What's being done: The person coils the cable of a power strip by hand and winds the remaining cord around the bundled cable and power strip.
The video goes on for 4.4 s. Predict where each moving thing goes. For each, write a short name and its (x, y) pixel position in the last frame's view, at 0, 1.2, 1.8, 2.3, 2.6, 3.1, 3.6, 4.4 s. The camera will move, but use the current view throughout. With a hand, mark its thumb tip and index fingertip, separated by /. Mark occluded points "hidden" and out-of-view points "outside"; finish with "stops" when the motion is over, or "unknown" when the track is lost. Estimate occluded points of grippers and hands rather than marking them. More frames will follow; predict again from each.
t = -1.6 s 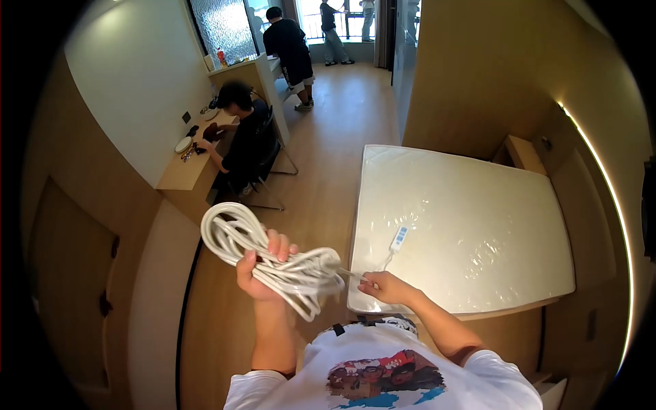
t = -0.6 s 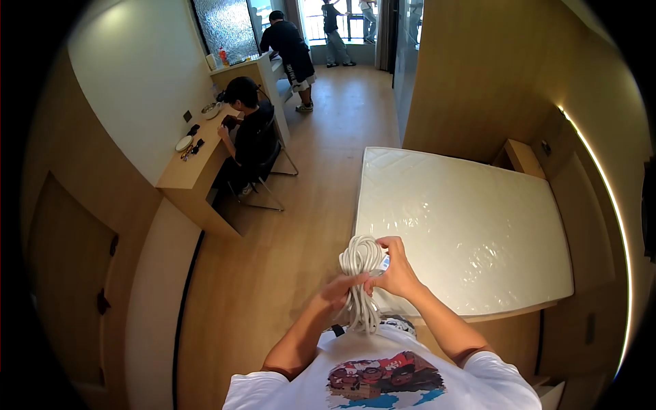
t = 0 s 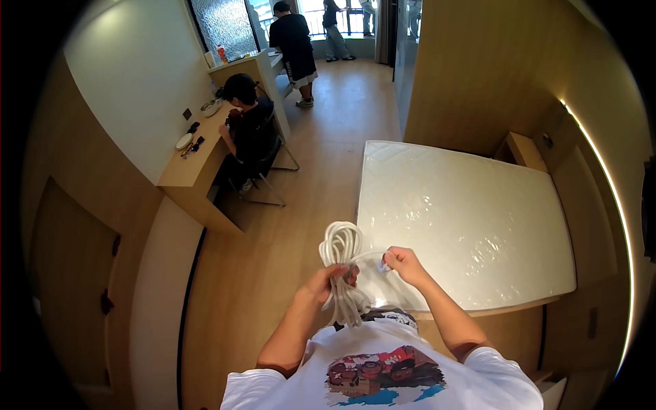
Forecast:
white power strip with long cable: (343, 264) (335, 264) (342, 268) (313, 262) (292, 252) (262, 242) (305, 243) (370, 256)
left hand: (344, 267)/(353, 271) (326, 272)/(346, 260) (335, 267)/(359, 251) (291, 260)/(312, 241) (258, 244)/(278, 226) (227, 233)/(239, 221) (311, 233)/(309, 225) (372, 264)/(370, 237)
right hand: (382, 258)/(381, 264) (376, 254)/(376, 265) (361, 268)/(363, 276) (363, 272)/(363, 278) (353, 298)/(351, 296) (408, 234)/(410, 232) (400, 233)/(397, 227) (372, 210)/(372, 213)

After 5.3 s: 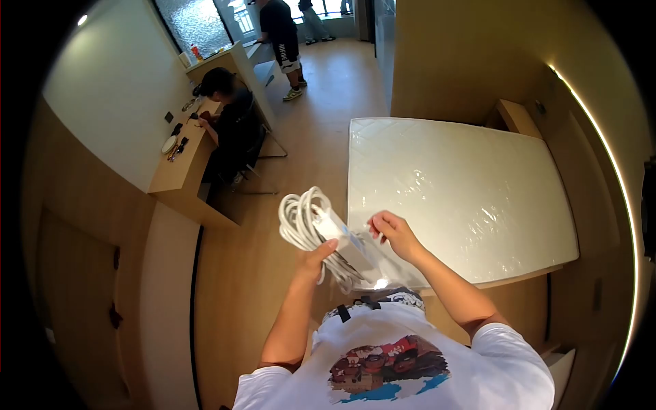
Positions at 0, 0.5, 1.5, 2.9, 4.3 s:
white power strip with long cable: (326, 234) (405, 216) (401, 240) (395, 246) (515, 125)
left hand: (332, 243)/(322, 219) (414, 228)/(405, 204) (412, 250)/(407, 224) (336, 343)/(342, 354) (319, 283)/(321, 286)
right hand: (375, 221)/(370, 225) (413, 262)/(414, 258) (433, 292)/(433, 296) (400, 257)/(401, 253) (531, 125)/(536, 121)

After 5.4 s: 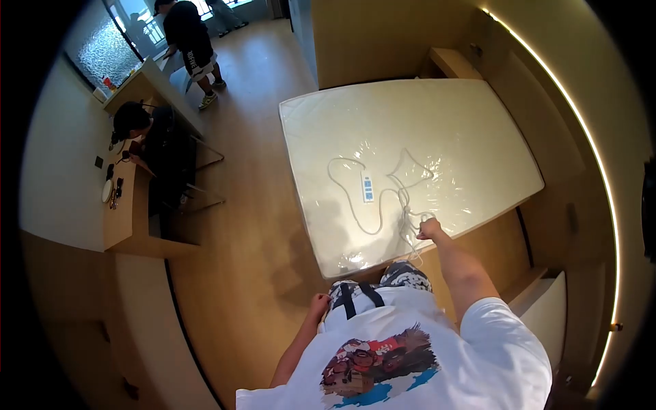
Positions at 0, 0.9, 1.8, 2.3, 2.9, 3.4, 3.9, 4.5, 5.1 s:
white power strip with long cable: (390, 193) (381, 189) (398, 194) (405, 203) (435, 210) (452, 218) (477, 215) (490, 218) (485, 225)
left hand: (327, 296)/(328, 296) (362, 335)/(365, 337) (321, 328)/(323, 330) outside (473, 312)/(462, 299) (425, 266)/(428, 267) (454, 248)/(456, 246) (475, 232)/(461, 203) (441, 223)/(456, 213)
right hand: (420, 223)/(420, 228) (403, 200)/(404, 203) (390, 244)/(392, 244) (353, 270)/(357, 270) (399, 256)/(399, 253) (439, 249)/(440, 231) (461, 227)/(457, 223) (470, 244)/(467, 232) (459, 243)/(454, 233)

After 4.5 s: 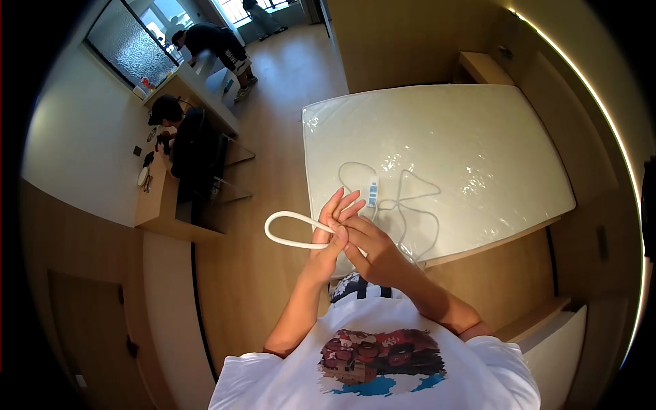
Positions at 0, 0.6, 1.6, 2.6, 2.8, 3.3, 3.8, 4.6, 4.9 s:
white power strip with long cable: (361, 210) (347, 218) (342, 198) (335, 219) (327, 224) (308, 217) (320, 216) (345, 231) (341, 239)
left hand: (336, 225)/(345, 192) (242, 201)/(264, 193) (301, 205)/(295, 154) (295, 232)/(290, 180) (289, 227)/(281, 194) (259, 205)/(253, 186) (275, 221)/(277, 165) (297, 217)/(299, 209) (249, 205)/(265, 195)
right hand: (349, 242)/(335, 225) (351, 241)/(346, 229) (348, 220)/(345, 222) (348, 248)/(346, 250) (341, 252)/(340, 253) (322, 245)/(320, 245) (340, 244)/(339, 240) (337, 270)/(335, 276) (340, 282)/(342, 279)

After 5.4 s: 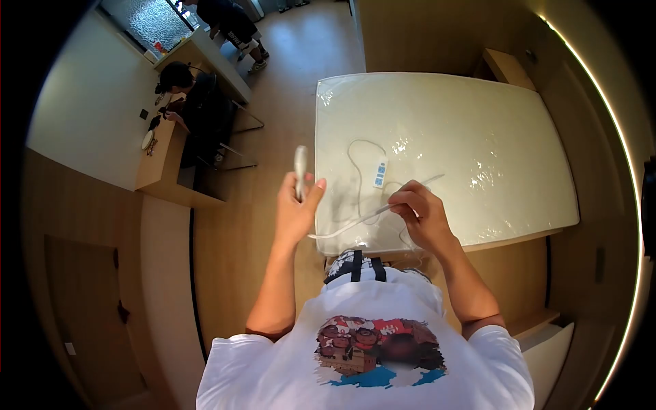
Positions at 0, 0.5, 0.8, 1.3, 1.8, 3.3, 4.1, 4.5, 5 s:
white power strip with long cable: (348, 210) (355, 212) (342, 233) (305, 233) (329, 220) (242, 236) (303, 215) (284, 217) (255, 204)
left hand: (321, 182)/(311, 182) (356, 233)/(377, 225) (360, 239)/(383, 241) (329, 240)/(330, 246) (349, 239)/(341, 252) (182, 205)/(189, 207) (313, 211)/(330, 183) (255, 198)/(279, 183) (191, 183)/(212, 188)
right hand: (395, 205)/(392, 201) (382, 188)/(377, 183) (361, 198)/(353, 184) (299, 223)/(293, 222) (362, 192)/(354, 183) (350, 236)/(349, 234) (358, 239)/(365, 244) (359, 254)/(362, 263) (382, 245)/(386, 244)

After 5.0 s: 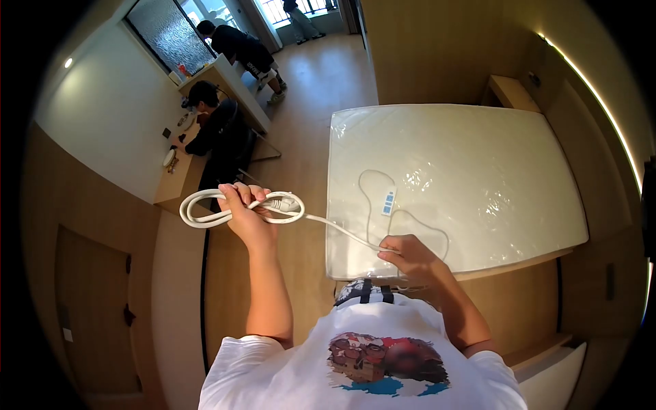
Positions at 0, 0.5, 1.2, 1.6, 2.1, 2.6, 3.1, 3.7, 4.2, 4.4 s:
white power strip with long cable: (272, 209) (303, 213) (295, 213) (370, 239) (359, 236) (359, 232) (353, 240) (357, 240) (345, 224) (317, 215)
left hand: (220, 185)/(237, 192) (283, 179)/(284, 189) (272, 187)/(279, 194) (362, 210)/(395, 231) (364, 244)/(380, 234) (373, 232)/(373, 249) (371, 248)/(363, 261) (376, 251)/(369, 263) (342, 209)/(359, 205) (294, 193)/(318, 195)
right hand: (382, 254)/(386, 254) (401, 231)/(400, 224) (394, 251)/(394, 253) (385, 222)/(393, 213) (379, 217)/(388, 194) (395, 205)/(389, 207) (387, 210)/(383, 210) (385, 210)/(375, 216) (368, 231)/(364, 204) (370, 234)/(369, 215)

